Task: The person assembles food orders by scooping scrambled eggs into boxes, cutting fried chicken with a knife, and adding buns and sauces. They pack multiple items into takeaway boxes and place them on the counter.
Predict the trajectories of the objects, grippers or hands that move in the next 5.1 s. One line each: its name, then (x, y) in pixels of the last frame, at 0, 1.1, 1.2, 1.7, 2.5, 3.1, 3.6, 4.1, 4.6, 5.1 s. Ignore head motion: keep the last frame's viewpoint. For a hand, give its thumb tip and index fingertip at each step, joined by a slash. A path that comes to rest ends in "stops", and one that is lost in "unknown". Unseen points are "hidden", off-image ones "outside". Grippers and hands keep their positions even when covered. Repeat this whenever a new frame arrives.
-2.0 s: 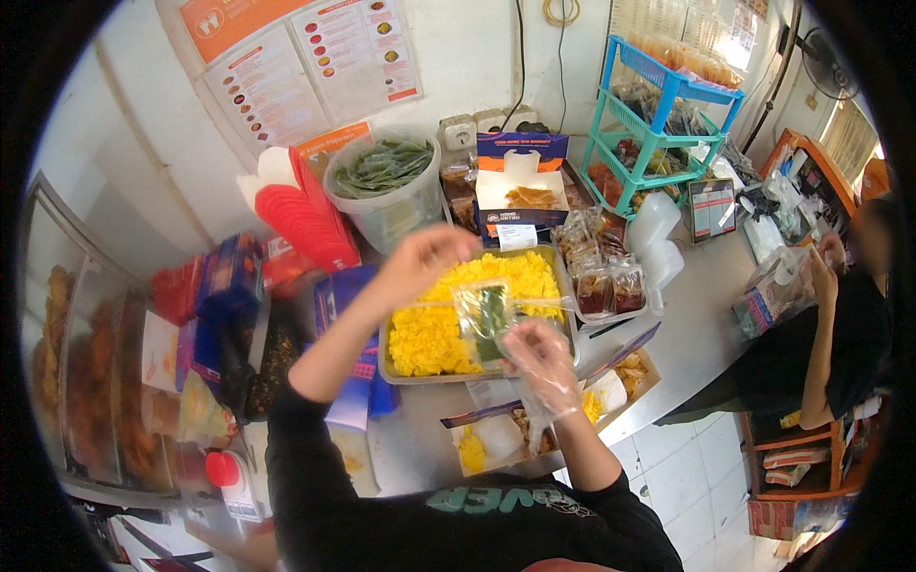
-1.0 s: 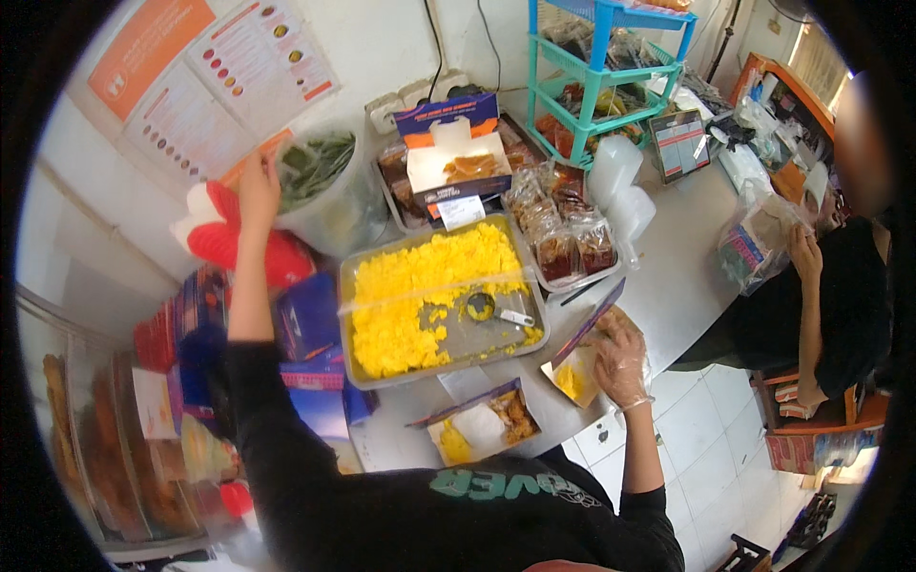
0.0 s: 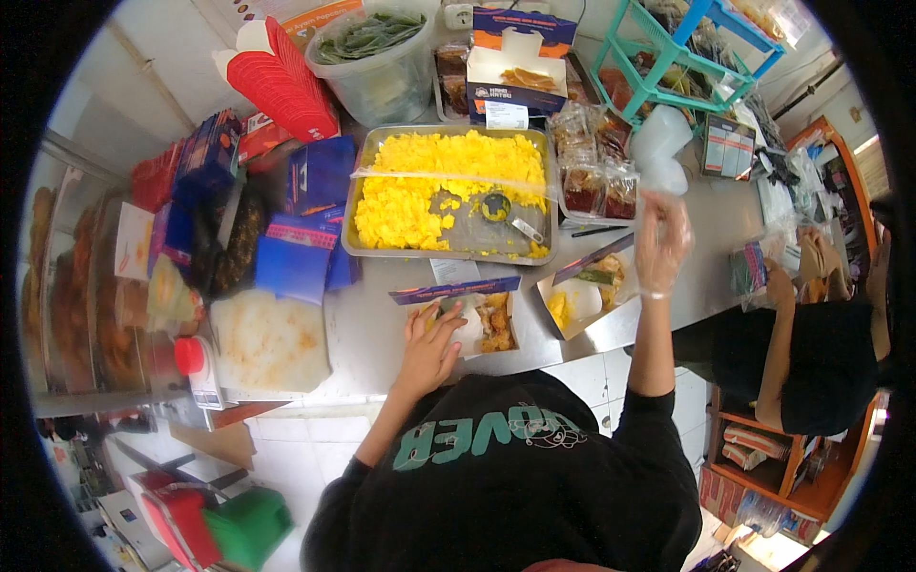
purple takeaway box with rice, egg and dark chicken: (465, 319) (465, 319) (465, 319) (462, 327) (462, 322) (459, 323) (453, 324) (430, 323) (436, 327) (437, 321)
brown sauce packet: hidden hidden (437, 74) (456, 290) (483, 317) (483, 317) (483, 317) hidden hidden hidden
left hand: (456, 343)/(459, 325) (350, 372)/(347, 364) (350, 360)/(346, 352) (415, 309)/(406, 300) (412, 310)/(395, 307) (417, 298)/(382, 294) (422, 300)/(374, 280) (366, 334)/(378, 307) (406, 365)/(401, 338) (421, 354)/(404, 322)
right hand: (643, 206)/(642, 196) (439, 80)/(448, 78) (440, 61)/(456, 59) (493, 277)/(496, 272) (664, 26)/(668, 21) (724, 203)/(727, 196) (499, 311)/(531, 292) (502, 306)/(488, 280) (492, 352)/(479, 325) (456, 354)/(449, 314)

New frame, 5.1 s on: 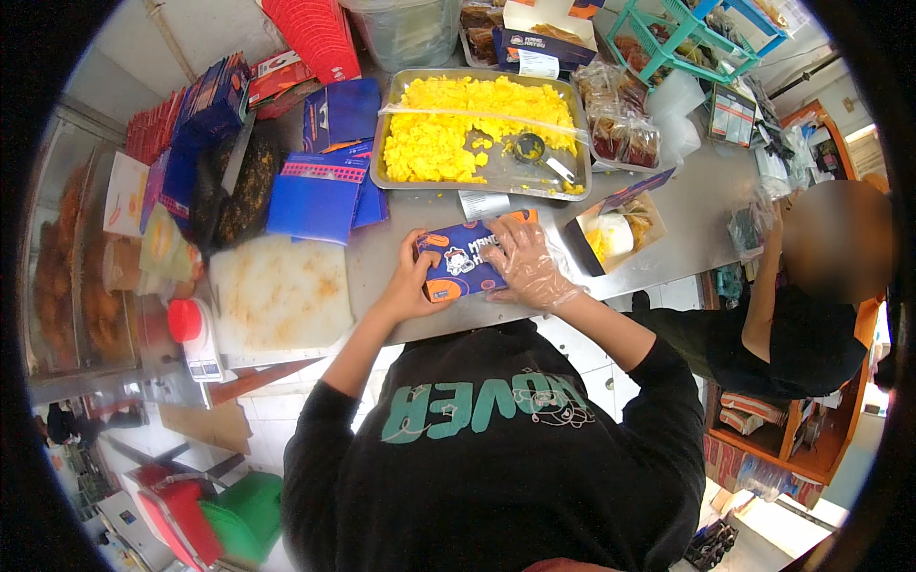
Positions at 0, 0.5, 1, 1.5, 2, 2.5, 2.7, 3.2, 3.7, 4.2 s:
purple takeaway box with rice, egg and dark chicken: (475, 257) (481, 251) (503, 249) (503, 249) (503, 249) (503, 249) (503, 249) (503, 249) (503, 249) (490, 249)
purple takeaway box with rice, egg and golden chicken: (617, 229) (617, 229) (616, 223) (618, 220) (614, 230) (621, 242) (619, 232) (609, 238) (600, 240) (621, 241)
left hand: (452, 297)/(436, 261) (451, 296)/(433, 250) (602, 211)/(569, 180) (573, 227)/(566, 160) (558, 236)/(574, 168) (569, 264)/(586, 228) (576, 247)/(584, 193) (580, 288)/(594, 263) (592, 279)/(585, 260) (447, 233)/(418, 220)
right hand: (491, 294)/(486, 250) (532, 276)/(543, 240) (601, 220)/(605, 213) (641, 197)/(654, 162) (641, 188)/(646, 159) (646, 231)/(658, 210) (635, 207)/(653, 182) (663, 249)/(657, 234) (621, 270)/(617, 236) (635, 258)/(610, 207)

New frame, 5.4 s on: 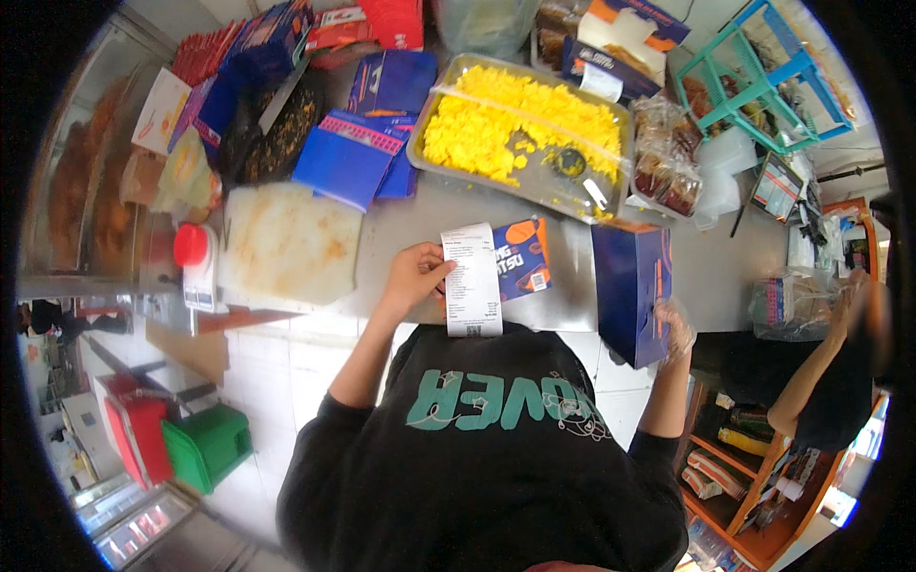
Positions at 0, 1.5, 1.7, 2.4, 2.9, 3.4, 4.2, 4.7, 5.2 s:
purple takeaway box with rice, egg and dark chicken: (512, 262) (715, 289) (725, 286) stops
purple takeaway box with rice, egg and golden chicken: (633, 293) (737, 285) (748, 283) stops
white order receipt: (471, 280) (718, 334) hidden hidden hidden hidden (727, 328) stops
purple takeaway box with golden sliced chicken: (625, 41) (625, 41) (625, 41) (605, 50) (652, 71) (554, 285) (641, 262) stops
purple takeaway box with dark fried pieces: (610, 77) (610, 77) (610, 77) (590, 86) (630, 114) (561, 325) (514, 283) (515, 256) (504, 229)
white order receipt: (601, 83) (601, 83) (601, 83) (584, 91) (626, 118) (528, 340) (431, 295) (454, 293) (483, 283)
left hand: (455, 262)/(451, 256) (651, 232)/(652, 224) (570, 92)/(556, 83) (560, 78)/(542, 62) (587, 114)/(561, 75) (498, 320)/(468, 299) (398, 299)/(393, 286) (427, 299)/(425, 284) (471, 288)/(442, 253)
right hand: (650, 305)/(652, 284) (748, 292)/(747, 270) (713, 199)/(713, 184) (632, 56)/(621, 63) (676, 83)/(657, 82) (583, 265)/(567, 248) (684, 257)/(688, 251) (562, 232)/(564, 208) (517, 273)/(517, 248)

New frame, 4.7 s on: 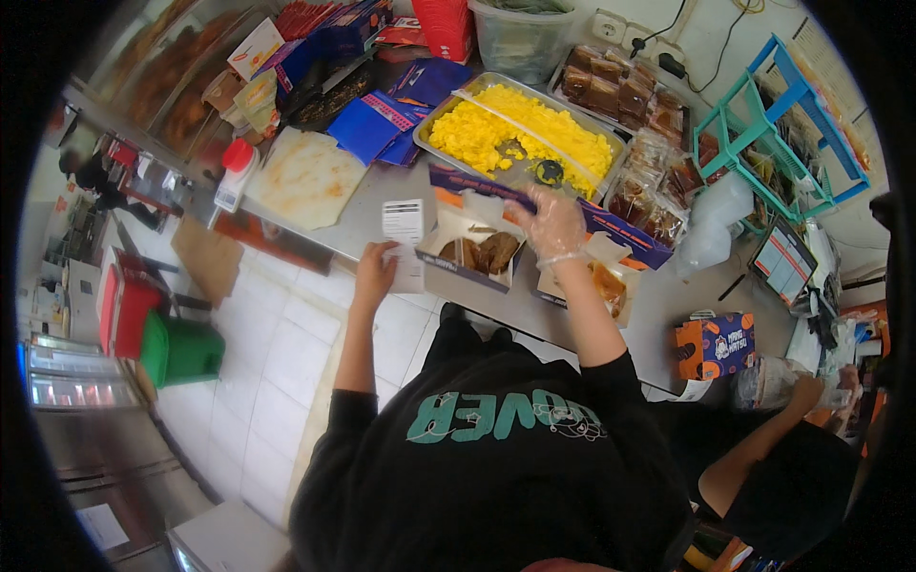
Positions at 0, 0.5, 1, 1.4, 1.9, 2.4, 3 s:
purple takeaway box with dark fried pieces: (477, 242) (479, 221) (490, 227) (500, 236) (510, 244) (504, 242) (505, 238)
white order receipt: (404, 243) (427, 239) (426, 228) stops
left hand: (393, 258)/(395, 244) (433, 262)/(418, 222) (454, 202)/(450, 180) (437, 192)/(436, 178) (462, 210)/(465, 191) (456, 210)/(466, 204) (448, 193)/(455, 190)
right hand: (510, 216)/(519, 198) (468, 251)/(472, 226) (478, 251)/(478, 242) (490, 258)/(492, 250) (497, 263)/(498, 260) (491, 256)/(496, 249) (487, 248)/(487, 242)

